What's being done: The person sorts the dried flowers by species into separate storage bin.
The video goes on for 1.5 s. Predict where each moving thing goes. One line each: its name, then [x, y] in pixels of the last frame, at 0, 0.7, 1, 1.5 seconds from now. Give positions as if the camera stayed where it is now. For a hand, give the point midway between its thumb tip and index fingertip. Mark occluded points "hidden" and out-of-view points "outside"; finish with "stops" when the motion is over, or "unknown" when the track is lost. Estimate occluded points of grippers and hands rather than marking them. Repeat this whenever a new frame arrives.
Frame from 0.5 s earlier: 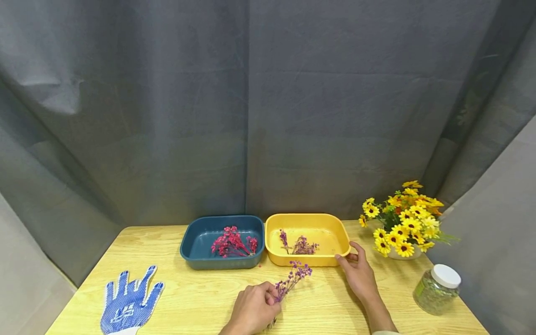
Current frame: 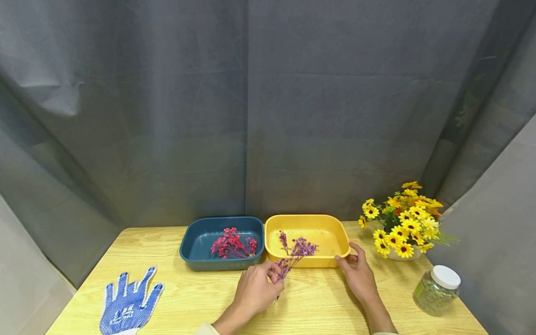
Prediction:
purple dried flower sprig: [292, 257] [296, 234] [295, 227] hidden
left hand: [289, 275] [293, 248] [293, 240] unknown

